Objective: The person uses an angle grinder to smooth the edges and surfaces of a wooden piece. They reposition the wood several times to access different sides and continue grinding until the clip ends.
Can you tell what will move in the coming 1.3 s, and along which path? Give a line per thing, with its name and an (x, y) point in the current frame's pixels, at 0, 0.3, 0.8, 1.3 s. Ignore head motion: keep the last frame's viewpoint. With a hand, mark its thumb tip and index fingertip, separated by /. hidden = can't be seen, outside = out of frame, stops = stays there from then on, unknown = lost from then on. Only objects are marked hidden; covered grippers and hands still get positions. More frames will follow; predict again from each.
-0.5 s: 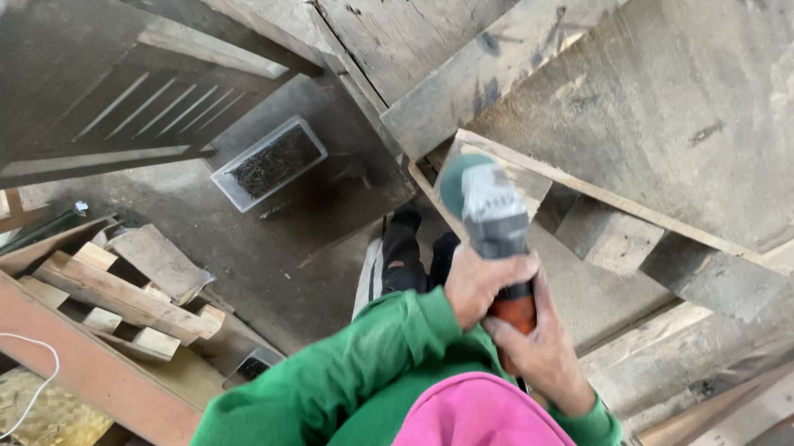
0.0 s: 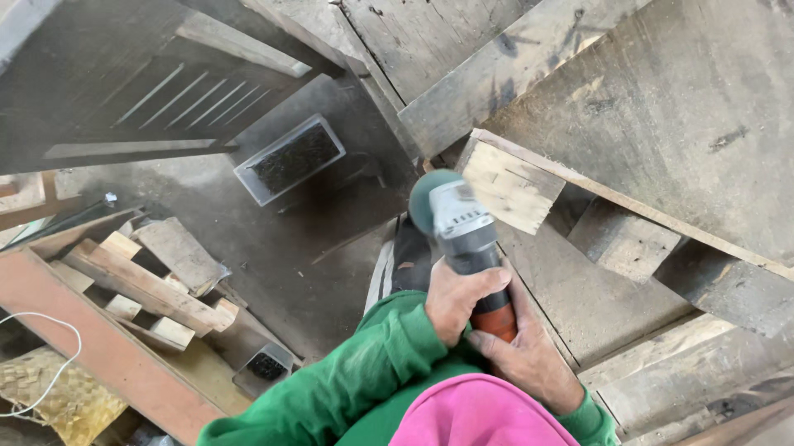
orange and grey angle grinder: (471, 254) (490, 248) (514, 244) (489, 266)
left hand: (501, 275)/(499, 260) (521, 274)/(517, 255) (544, 262)/(540, 248) (520, 289)/(518, 273)
right hand: (472, 336)/(493, 268) (487, 331)/(517, 265) (510, 319)/(544, 254) (493, 343)/(522, 276)

